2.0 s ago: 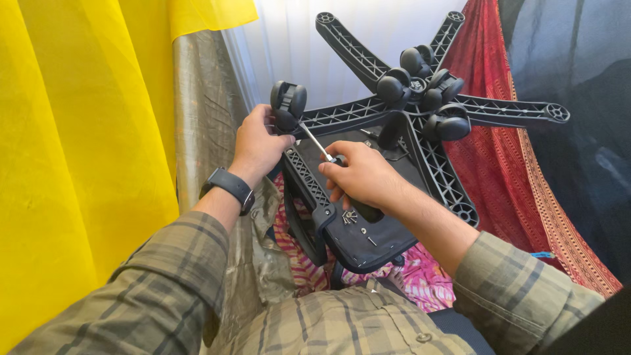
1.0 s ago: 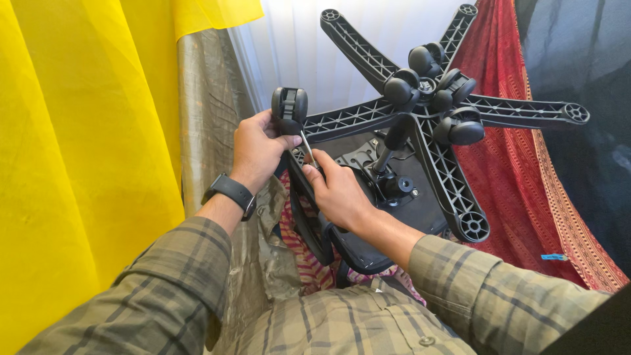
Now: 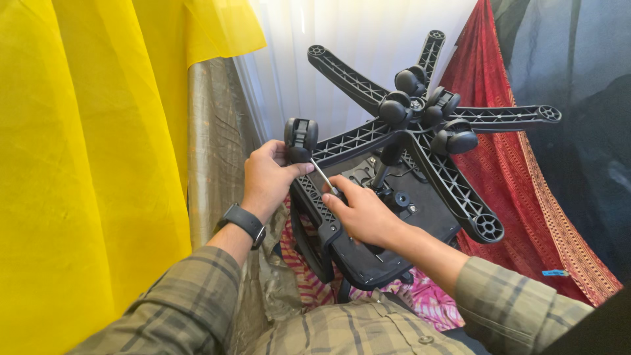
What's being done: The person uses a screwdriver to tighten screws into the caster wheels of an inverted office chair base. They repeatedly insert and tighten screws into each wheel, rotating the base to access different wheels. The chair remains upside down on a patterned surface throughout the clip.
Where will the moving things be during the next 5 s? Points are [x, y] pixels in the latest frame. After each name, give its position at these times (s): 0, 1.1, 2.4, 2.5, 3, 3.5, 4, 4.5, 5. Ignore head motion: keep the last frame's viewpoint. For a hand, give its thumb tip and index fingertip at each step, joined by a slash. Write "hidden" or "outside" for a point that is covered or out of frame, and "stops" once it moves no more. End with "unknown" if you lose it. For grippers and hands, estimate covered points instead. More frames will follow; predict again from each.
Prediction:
black-handled screwdriver: [336, 192] [332, 203] [337, 203] [335, 201] [327, 202] [332, 200] [358, 182] [402, 169] [401, 168]
black caster wheel: [301, 138] [314, 148] [297, 157] [298, 155] [289, 155] [293, 148] [288, 114] [376, 154] [374, 163]
left hand: [308, 166]/[296, 153] [320, 178]/[314, 149] [315, 176]/[288, 145] [316, 177]/[291, 149] [308, 177]/[290, 149] [311, 171]/[295, 139] [311, 131]/[289, 111] [364, 174]/[371, 129] [352, 166]/[376, 130]
right hand: [328, 201]/[330, 197] [327, 208]/[338, 207] [328, 203]/[332, 217] [321, 202]/[331, 213] [314, 204]/[325, 207] [322, 205]/[332, 210] [337, 178]/[341, 184] [370, 138]/[369, 160] [377, 142]/[367, 153]

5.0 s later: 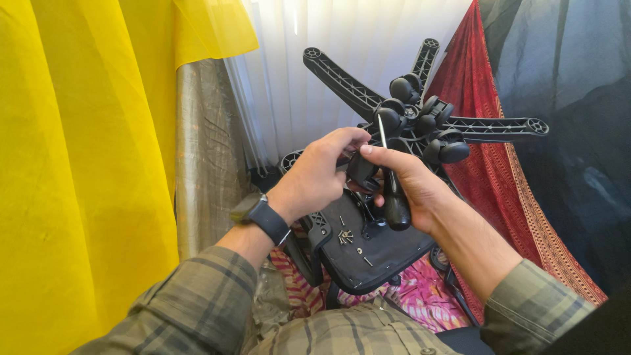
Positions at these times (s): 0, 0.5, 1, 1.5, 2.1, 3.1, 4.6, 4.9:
black-handled screwdriver: [389, 175] [387, 161] [397, 158] [453, 115] [453, 99] [454, 88] [467, 128] [442, 127]
black caster wheel: [363, 170] [370, 158] [374, 151] [421, 112] [403, 97] [384, 91] [373, 64] [366, 63]
left hand: [341, 172]/[366, 136] [345, 145]/[345, 141] [361, 118]/[349, 134] [414, 75]/[399, 90] [368, 80]/[392, 78] [374, 72]/[399, 76] [372, 54]/[364, 45] [366, 51]/[351, 41]
right hand: [367, 148]/[357, 159] [368, 170]/[365, 138] [387, 133]/[367, 141] [452, 92]/[424, 96] [416, 110]/[413, 71] [424, 73]/[413, 76] [453, 126]/[436, 119] [424, 136]/[408, 120]

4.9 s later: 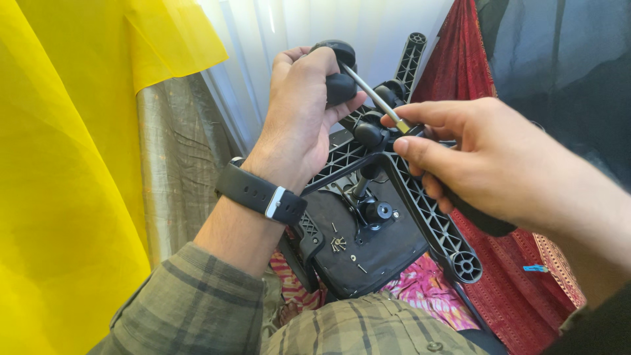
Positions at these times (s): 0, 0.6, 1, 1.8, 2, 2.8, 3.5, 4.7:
black-handled screwdriver: [419, 138] [431, 123] [396, 145] [359, 163] [351, 161] [376, 159] [374, 152] [339, 163]
black caster wheel: [335, 74] [337, 86] [315, 92] [296, 82] [293, 78] [299, 108] [285, 94] [275, 96]
left hand: [333, 63]/[318, 51] [336, 80]/[326, 54] [287, 43]/[306, 64] [270, 34]/[280, 46] [268, 29]/[276, 41] [282, 67]/[291, 75] [264, 53]/[262, 62] [252, 58]/[252, 62]
right hand: [400, 150]/[384, 131] [405, 137]/[392, 121] [369, 152]/[359, 131] [333, 156]/[320, 142] [323, 154]/[313, 139] [351, 136]/[326, 151] [351, 128]/[323, 143] [320, 131]/[292, 141]

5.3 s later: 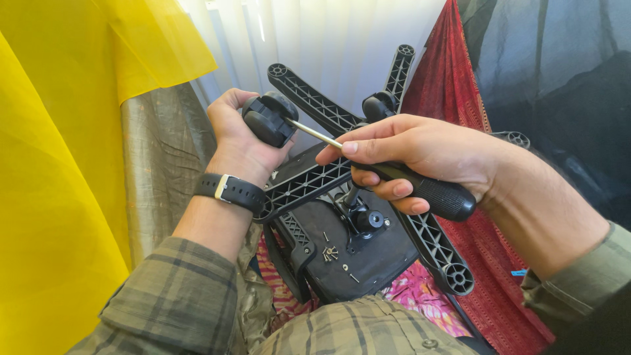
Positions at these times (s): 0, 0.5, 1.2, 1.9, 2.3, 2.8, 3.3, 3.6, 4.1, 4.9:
black-handled screwdriver: [377, 166] [376, 159] [374, 118] [359, 139] [355, 135] [384, 162] [390, 152] [384, 141] [354, 161] [374, 163]
black caster wheel: [270, 118] [267, 111] [275, 117] [315, 115] [318, 93] [304, 102] [309, 97] [304, 90] [295, 97] [302, 106]
left hand: [249, 91]/[258, 95] [250, 85]/[260, 88] [251, 98]/[267, 95] [294, 74]/[321, 101] [301, 86]/[316, 93] [286, 68]/[305, 89] [296, 61]/[299, 82] [289, 54]/[300, 67] [276, 72]/[288, 82] [283, 68]/[290, 83]
right hand: [348, 146]/[322, 166] [352, 153]/[323, 159] [341, 136]/[348, 131] [338, 117]/[334, 128] [341, 108]/[334, 120] [362, 150]/[345, 160] [362, 142]/[345, 155] [361, 126]/[344, 146] [321, 139]/[323, 152] [345, 145]/[333, 159]

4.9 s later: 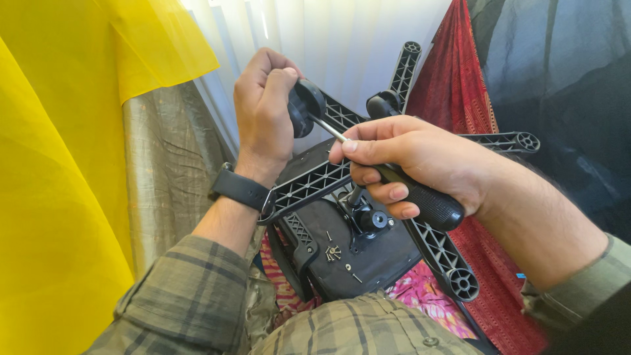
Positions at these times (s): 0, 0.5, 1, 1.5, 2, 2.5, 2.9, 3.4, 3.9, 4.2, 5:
black-handled screwdriver: [377, 166] [361, 190] [358, 187] [347, 189] [344, 187] [323, 200] [319, 196] [354, 189] [349, 187] [344, 187] [336, 176]
black caster wheel: [305, 106] [304, 133] [301, 137] [282, 142] [279, 142] [277, 138] [268, 139] [284, 142] [282, 130] [279, 127] [283, 121]
left hand: [286, 68]/[293, 83] [275, 104]/[295, 116] [285, 108]/[292, 117] [261, 95]/[272, 112] [248, 104]/[268, 120] [242, 103]/[271, 113] [240, 99]/[262, 112] [301, 162]/[290, 127] [300, 143]/[272, 112] [300, 141]/[259, 110] [313, 135]/[269, 108]
right hand: [348, 147]/[336, 161] [338, 170]/[332, 183] [332, 170]/[326, 185] [326, 171]/[317, 183] [316, 164]/[308, 181] [293, 180]/[296, 190] [287, 177]/[288, 190] [324, 171]/[316, 188] [314, 164]/[316, 183] [312, 159]/[313, 180] [299, 156]/[303, 171]

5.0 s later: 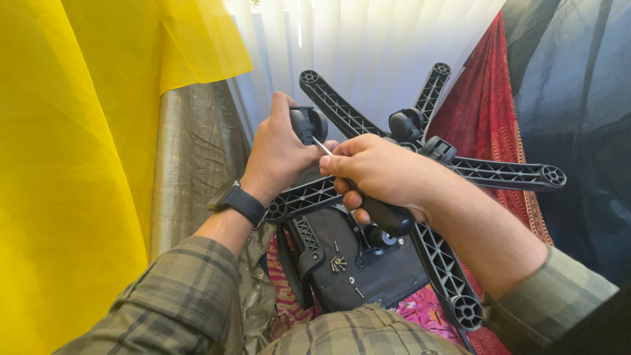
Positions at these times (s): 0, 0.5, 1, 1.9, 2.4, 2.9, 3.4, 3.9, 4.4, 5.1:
black-handled screwdriver: [355, 184] [391, 183] [400, 181] [414, 145] [372, 130] [370, 134] [394, 103] [385, 106] [397, 145] [399, 142]
black caster wheel: [308, 125] [350, 126] [339, 130] [307, 135] [325, 127] [329, 118] [326, 124] [319, 125] [305, 127] [309, 149]
left hand: [335, 142]/[295, 111] [364, 155]/[338, 120] [329, 150]/[324, 122] [310, 142]/[316, 131] [336, 139]/[328, 123] [336, 133]/[327, 110] [328, 137]/[329, 112] [319, 136]/[313, 111] [295, 118]/[307, 126] [317, 179]/[329, 135]
right hand: [321, 161]/[323, 177] [366, 193]/[386, 192] [394, 205]/[402, 185] [418, 165]/[426, 131] [342, 131]/[345, 130] [356, 108]/[347, 128] [369, 103]/[371, 102] [348, 140]/[359, 111] [376, 157]/[363, 150] [397, 162]/[383, 139]

